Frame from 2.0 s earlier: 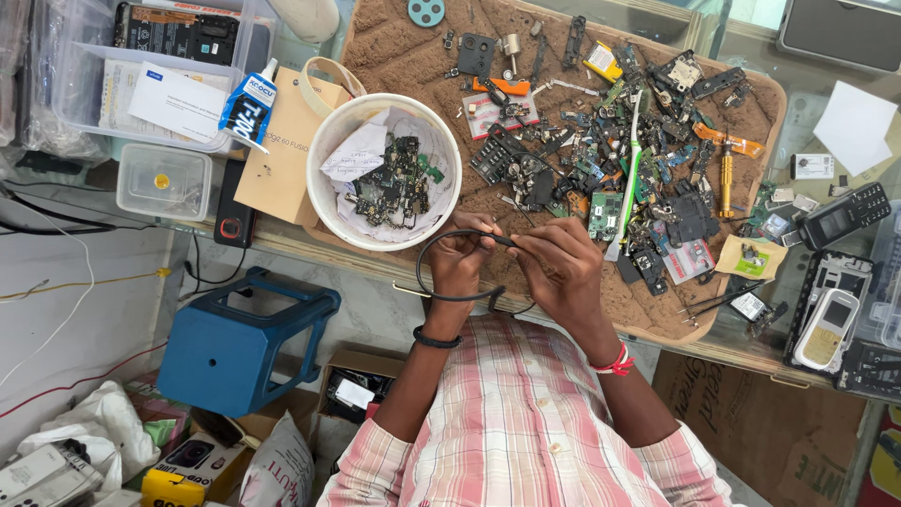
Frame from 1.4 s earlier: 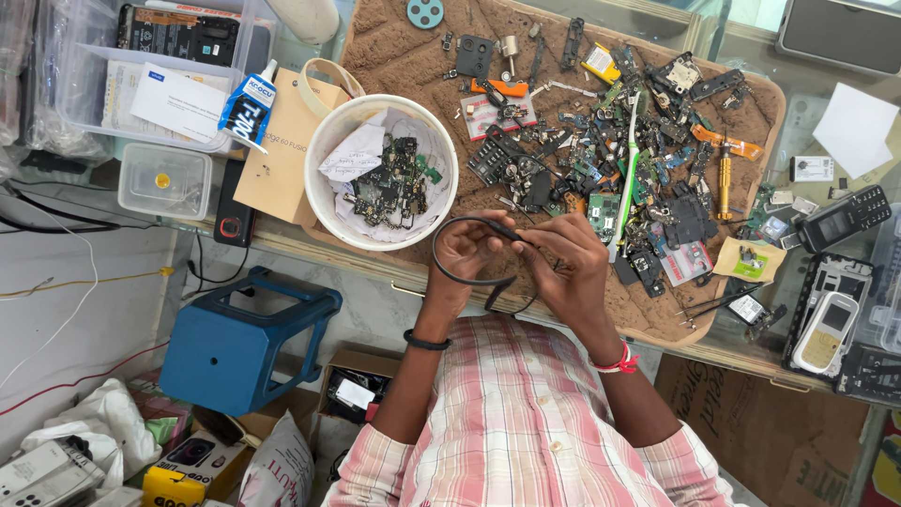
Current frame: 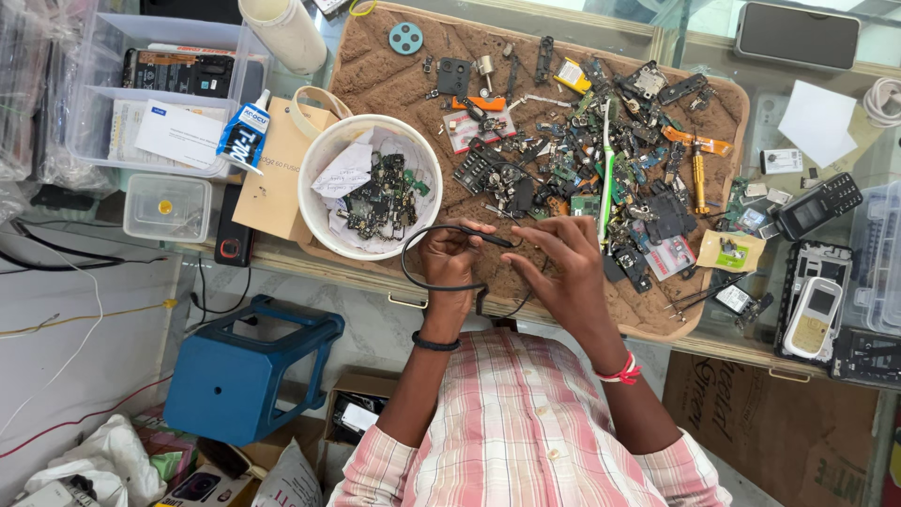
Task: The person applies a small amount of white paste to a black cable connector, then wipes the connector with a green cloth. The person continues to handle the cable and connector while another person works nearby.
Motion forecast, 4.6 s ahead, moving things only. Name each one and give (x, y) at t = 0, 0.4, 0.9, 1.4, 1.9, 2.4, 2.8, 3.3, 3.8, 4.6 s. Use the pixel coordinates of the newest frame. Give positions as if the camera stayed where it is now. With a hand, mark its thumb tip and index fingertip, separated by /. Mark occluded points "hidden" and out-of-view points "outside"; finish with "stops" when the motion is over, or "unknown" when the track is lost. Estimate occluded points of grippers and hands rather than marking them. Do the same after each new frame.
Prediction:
black cable with connector: (466, 256) (460, 256) (452, 256) (470, 251) (499, 247) (504, 243) (477, 254) (438, 271) (438, 275) (436, 279)
left hand: (486, 237)/(477, 228) (483, 237)/(473, 229) (473, 241)/(476, 222) (474, 236)/(477, 225) (480, 238)/(477, 229) (476, 236)/(469, 226) (473, 236)/(469, 228) (472, 246)/(466, 237) (467, 250)/(460, 240) (472, 249)/(458, 241)
right hand: (508, 260)/(518, 229) (502, 254)/(503, 237) (494, 254)/(500, 238) (495, 260)/(502, 244) (505, 260)/(504, 232) (518, 258)/(515, 242) (509, 258)/(506, 243) (481, 258)/(480, 245) (485, 260)/(482, 247) (485, 269)/(488, 244)

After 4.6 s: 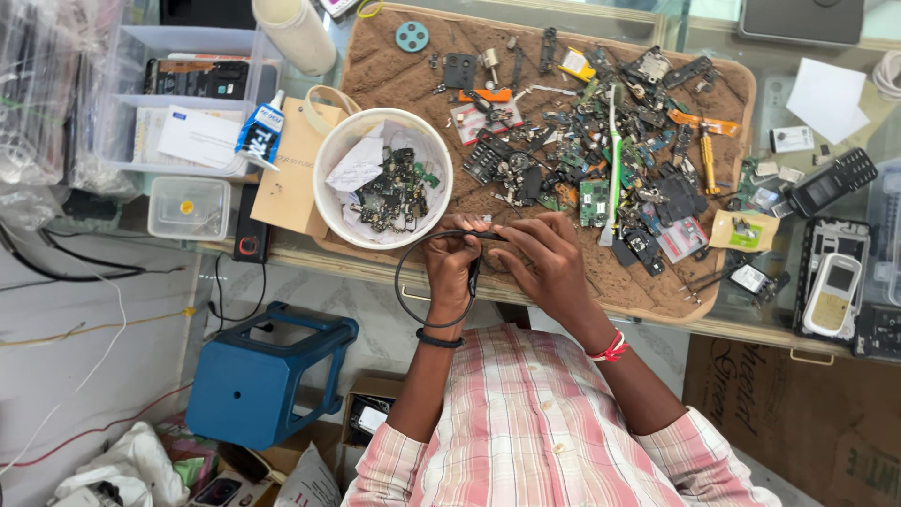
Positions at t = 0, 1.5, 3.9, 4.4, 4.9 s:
black cable with connector: (450, 265) (460, 252) (484, 263) (482, 266) (495, 252)
right hand: (499, 252)/(500, 226) (619, 248)/(620, 237) unknown

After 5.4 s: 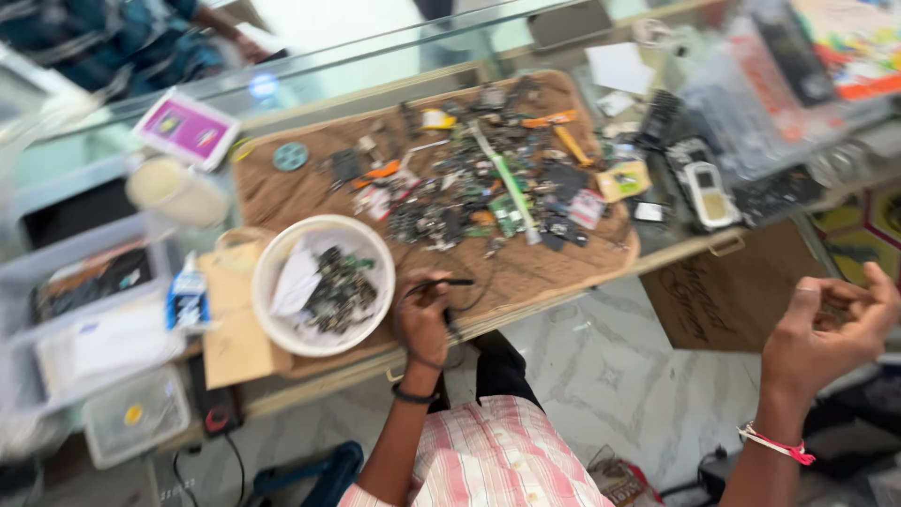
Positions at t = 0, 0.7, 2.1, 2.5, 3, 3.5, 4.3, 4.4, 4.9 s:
black cable with connector: (435, 299) (422, 314) (429, 309) (429, 314) (430, 307) (439, 312) (429, 306) stops
light green cloth: hidden hidden hidden (458, 283) (452, 285) (462, 293) (537, 284) (554, 284) (552, 287)
left hand: (447, 285)/(435, 278) (430, 307)/(420, 295) (435, 289)/(426, 285) (439, 288)/(430, 280) (441, 288)/(436, 281) (444, 287)/(439, 280) (437, 289)/(426, 282) stops
right hand: (807, 289)/(856, 271) (884, 340)/outside unknown

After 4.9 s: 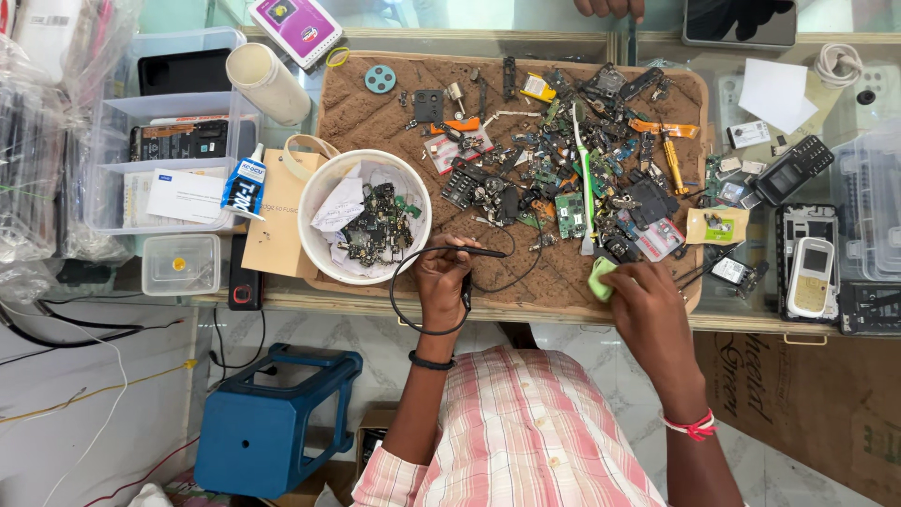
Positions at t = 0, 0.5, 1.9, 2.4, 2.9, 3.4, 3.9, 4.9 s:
black cable with connector: (455, 270) (473, 238) (464, 233) (479, 231) (481, 230) (477, 224) (478, 228) (468, 214)
light green cloth: (602, 279) (623, 279) (623, 279) (596, 282) (511, 246) (498, 244) (505, 241) (488, 244)
left hand: (471, 249)/(461, 243) (469, 237)/(466, 232) (478, 248)/(470, 240) (473, 235)/(470, 225) (480, 242)/(476, 230) stops
right hand: (614, 293)/(605, 275) (524, 261)/(528, 239) (492, 260)/(495, 230) (584, 241)/(592, 229) (522, 247)/(523, 233) (501, 242)/(499, 232) (501, 223)/(499, 218) (483, 242)/(489, 232)

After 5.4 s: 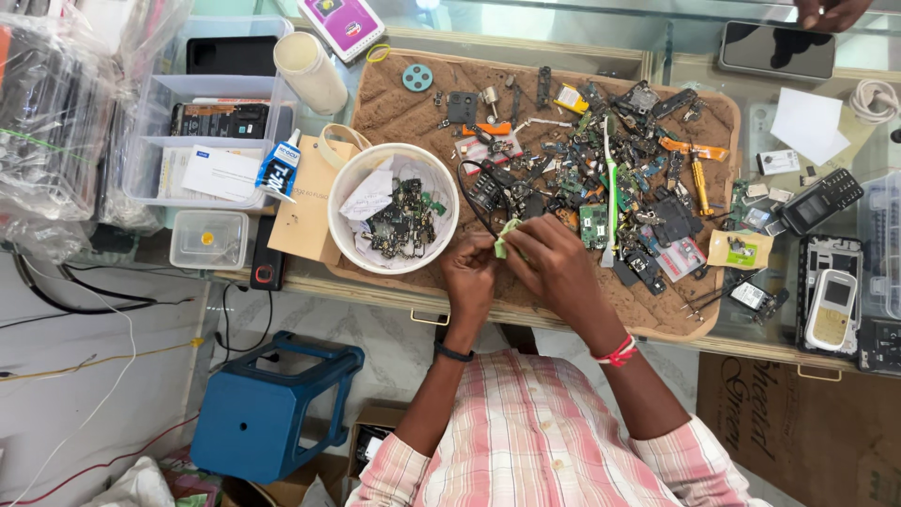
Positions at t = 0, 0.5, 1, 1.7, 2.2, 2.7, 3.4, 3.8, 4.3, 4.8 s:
black cable with connector: (493, 213) (499, 226) (496, 223) (500, 232) (498, 236) (508, 240) (505, 230) (522, 236) (526, 226) (530, 229)
light green cloth: (507, 238) (524, 251) (522, 266) (552, 251) (746, 293) (755, 302) stops
left hand: (503, 251)/(500, 241) (502, 251)/(497, 242) (503, 250)/(501, 238) (502, 247)/(498, 233) (490, 246)/(488, 232) (499, 249)/(501, 238) (512, 262)/(506, 244) (497, 280)/(508, 265) (489, 296)/(500, 294) (481, 262)/(486, 293)
right hand: (507, 248)/(509, 234) (528, 263)/(529, 249) (527, 271)/(526, 259) (568, 245)/(568, 235) (764, 282)/(766, 267) (610, 274)/(612, 262) (527, 266)/(529, 249) (535, 262)/(525, 251) (541, 258)/(535, 245) (539, 258)/(533, 257)

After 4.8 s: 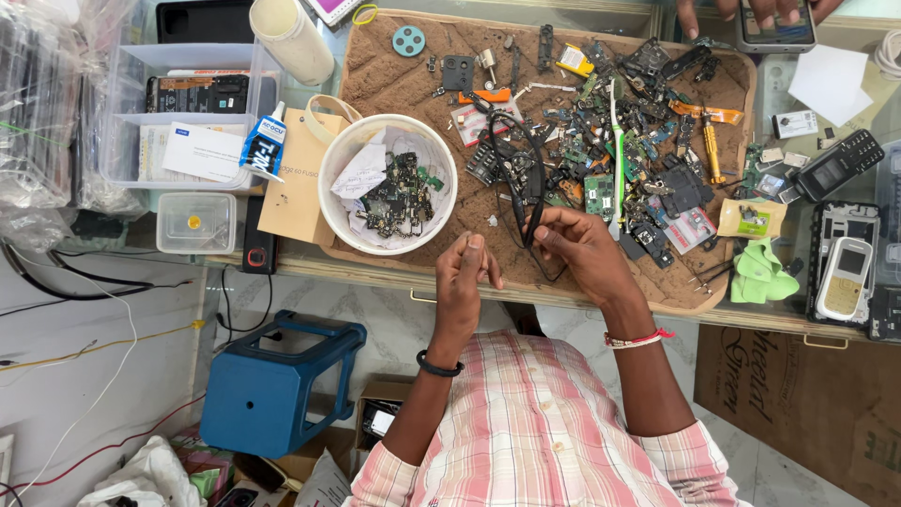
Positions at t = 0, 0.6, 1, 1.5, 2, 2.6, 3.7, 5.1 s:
black cable with connector: (527, 201) (531, 199) (506, 203) (507, 214) (496, 200) (509, 190) (524, 200) (492, 221)
left hand: (475, 239)/(481, 270) (525, 219)/(521, 206) (511, 223)/(509, 211) (497, 232)/(491, 219) (498, 226)/(497, 212) (507, 217)/(509, 202) (522, 211)/(514, 201) (494, 257)/(497, 241)
right hand: (537, 231)/(530, 231) (534, 228)/(527, 227) (522, 233)/(524, 218) (561, 232)/(563, 218) (520, 242)/(507, 222) (527, 228)/(526, 201) (540, 218)/(522, 214) (512, 265)/(513, 247)

